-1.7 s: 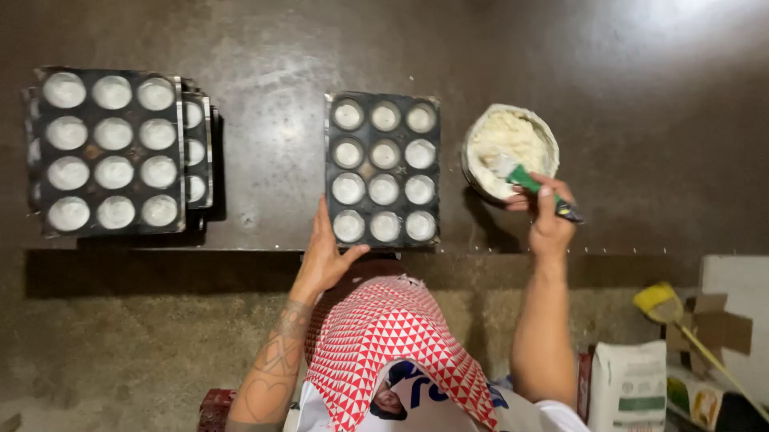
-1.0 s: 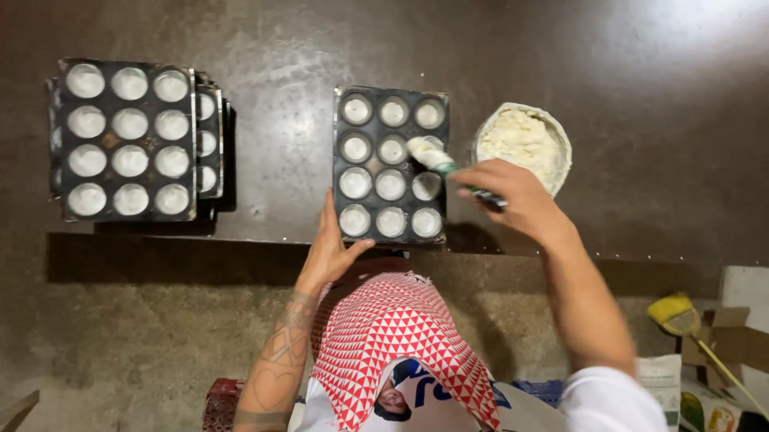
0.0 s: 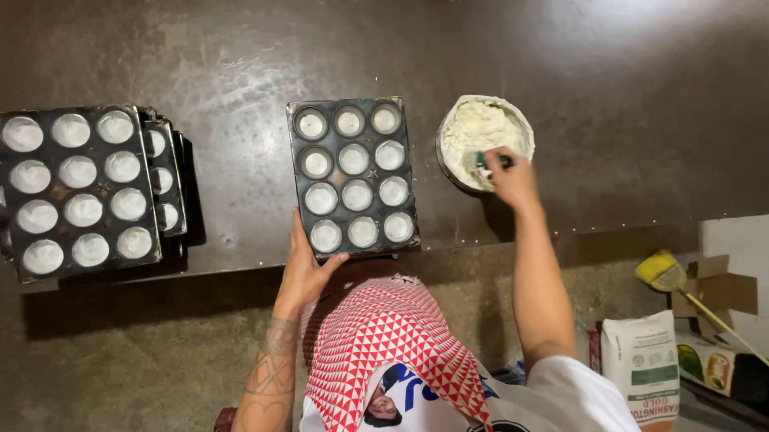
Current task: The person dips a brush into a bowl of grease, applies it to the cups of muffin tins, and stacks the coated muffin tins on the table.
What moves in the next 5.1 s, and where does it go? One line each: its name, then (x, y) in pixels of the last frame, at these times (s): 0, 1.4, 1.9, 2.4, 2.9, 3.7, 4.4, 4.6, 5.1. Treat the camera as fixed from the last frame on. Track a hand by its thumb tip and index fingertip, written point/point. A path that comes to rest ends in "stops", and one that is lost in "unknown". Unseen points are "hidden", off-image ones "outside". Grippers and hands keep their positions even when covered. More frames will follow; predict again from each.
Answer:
green-handled pastry brush: (485, 161) (502, 169) (490, 163) (389, 128) (505, 161) (369, 131) (501, 148) (481, 152) (339, 145)
right hand: (491, 155)/(491, 156) (504, 165)/(507, 165) (496, 156)/(496, 157) (400, 140)/(390, 137) (523, 151)/(510, 152) (402, 152)/(367, 141) (511, 147)/(506, 148) (484, 146)/(482, 149) (381, 169)/(342, 154)

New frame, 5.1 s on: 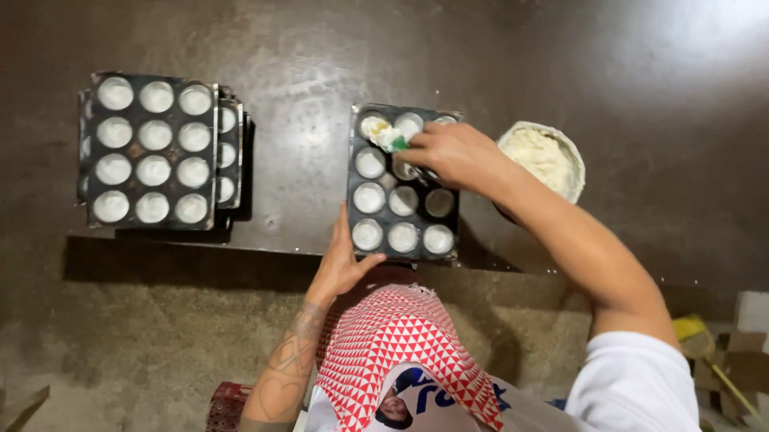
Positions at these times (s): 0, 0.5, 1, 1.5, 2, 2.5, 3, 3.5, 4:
green-handled pastry brush: (400, 145) (425, 120) (453, 216) (494, 196) (498, 189) (482, 196) (475, 202) (561, 225) (535, 198)
dark twelve-cup muffin tin: (405, 182) (405, 182) (410, 172) (387, 162) (155, 132) (161, 123) (150, 138) stops
left hand: (383, 258)/(340, 201) (380, 253)/(336, 197) (372, 244)/(345, 216) (326, 225)/(332, 208) (236, 185)/(222, 175) (239, 171)/(217, 173) (204, 195)/(198, 196) (323, 231)/(296, 210) (373, 254)/(324, 189)
right hand: (436, 175)/(402, 154) (455, 123)/(436, 120) (481, 223)/(461, 214) (537, 210)/(510, 191) (534, 203)/(511, 186) (520, 206)/(497, 189) (520, 213)/(491, 198) (574, 226)/(566, 223) (532, 190)/(533, 189)

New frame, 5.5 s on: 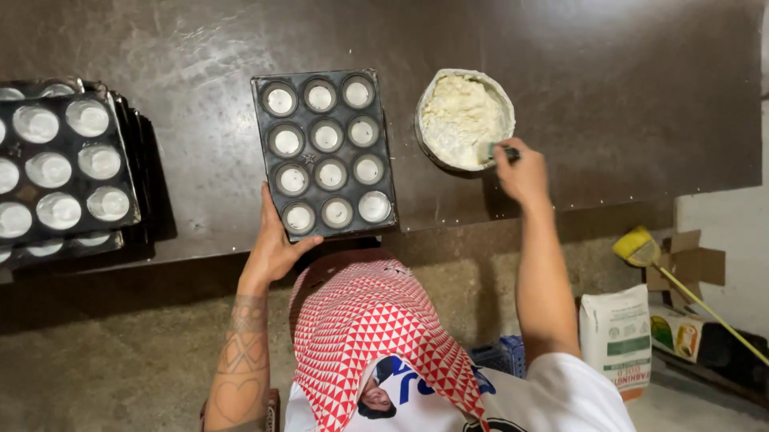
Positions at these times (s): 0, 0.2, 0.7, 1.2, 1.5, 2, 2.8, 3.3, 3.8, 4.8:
green-handled pastry brush: (496, 152) (488, 152) (335, 226) (451, 186) (500, 145) (360, 213) (448, 176) (501, 157) (364, 178) (484, 154)
right hand: (494, 147)/(499, 145) (494, 147)/(492, 147) (358, 240)/(339, 229) (476, 184)/(460, 180) (504, 135)/(506, 139) (392, 234)/(364, 217) (463, 175)/(454, 170) (511, 146)/(505, 154) (381, 194)/(368, 187) (485, 156)/(484, 154)

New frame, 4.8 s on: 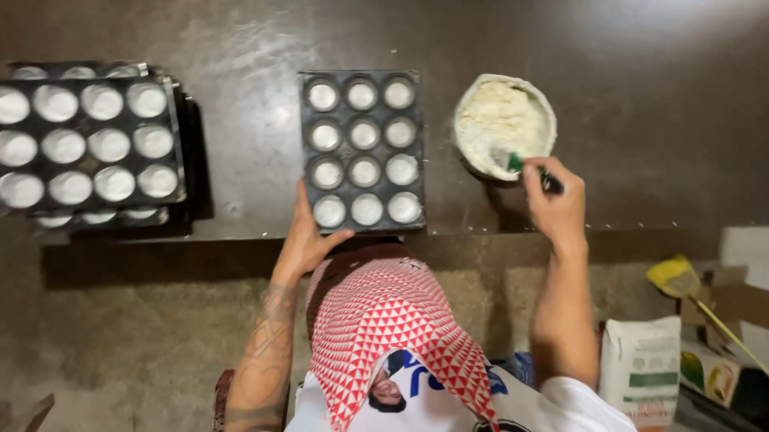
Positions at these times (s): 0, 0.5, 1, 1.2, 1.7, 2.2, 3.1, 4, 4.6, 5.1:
green-handled pastry brush: (521, 167) (356, 166) (533, 166) (525, 161) (380, 188) (357, 160) (461, 159) (533, 153) (394, 149) (432, 131)
right hand: (523, 169)/(522, 167) (356, 177)/(357, 171) (544, 169)/(538, 166) (523, 153)/(527, 150) (433, 217)/(381, 195) (378, 143)/(360, 153) (471, 178)/(462, 159) (540, 153)/(538, 152) (426, 176)/(392, 157) (460, 131)/(438, 127)

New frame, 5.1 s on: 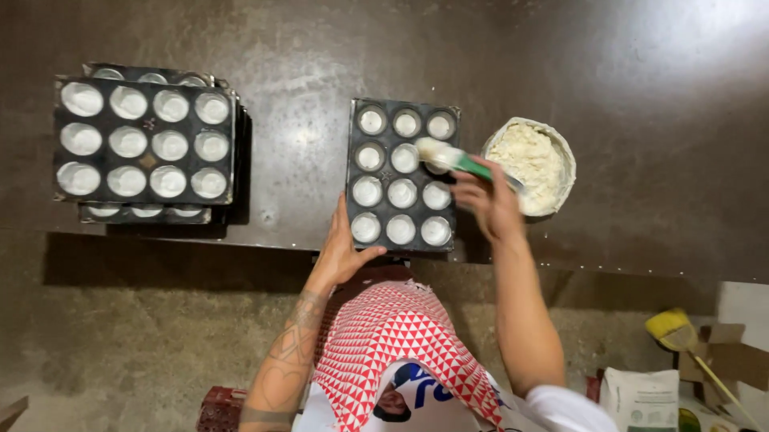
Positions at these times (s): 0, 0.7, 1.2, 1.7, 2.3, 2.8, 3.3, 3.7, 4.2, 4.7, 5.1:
green-handled pastry brush: (469, 166) (505, 179) (373, 133) (552, 188) (496, 160) (480, 132) (541, 192) (469, 156) (445, 123) (540, 179) (464, 154)
right hand: (496, 169)/(474, 163) (511, 195)/(510, 181) (364, 125)/(375, 140) (560, 187)/(557, 188) (508, 187)/(497, 166) (512, 133)/(489, 127) (537, 186)/(540, 182) (481, 181)/(469, 161) (472, 112)/(450, 112) (537, 174)/(540, 172) (472, 181)/(467, 161)

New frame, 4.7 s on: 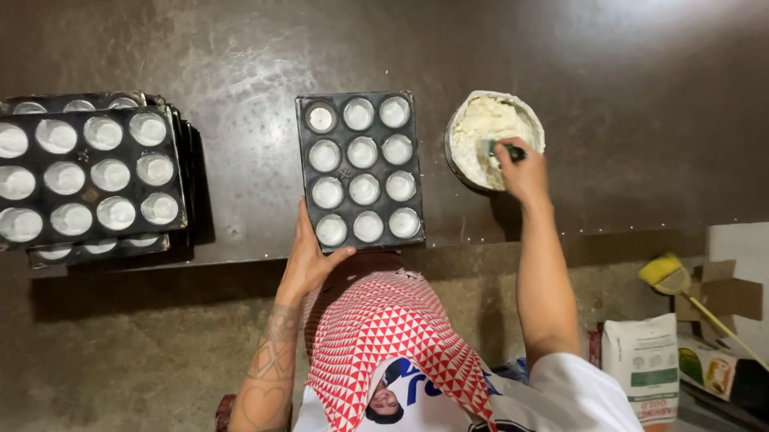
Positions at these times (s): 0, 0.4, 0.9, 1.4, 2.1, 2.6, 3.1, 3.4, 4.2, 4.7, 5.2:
green-handled pastry brush: (501, 150) (404, 142) (348, 95) (423, 201) (444, 173) (445, 190) (471, 221) (506, 225) (514, 181) (413, 185) (528, 158)
dark twelve-cup muffin tin: (362, 170) (362, 170) (362, 170) (362, 170) (349, 147) (83, 153) (113, 153) (111, 168) stops
left hand: (354, 250)/(299, 195) (353, 251)/(298, 196) (355, 253)/(300, 198) (354, 249)/(308, 202) (301, 210)/(295, 193) (72, 234)/(74, 225) (78, 240)/(79, 240) (314, 231)/(287, 204) (349, 238)/(294, 176) (357, 233)/(300, 177) (361, 234)/(304, 177)
right hand: (497, 145)/(501, 142) (417, 169)/(407, 148) (349, 70)/(342, 84) (456, 202)/(431, 195) (484, 187)/(460, 171) (477, 201)/(455, 183) (506, 234)/(485, 216) (524, 235)/(514, 225) (520, 186)/(520, 180) (405, 186)/(414, 196) (534, 160)/(533, 160)

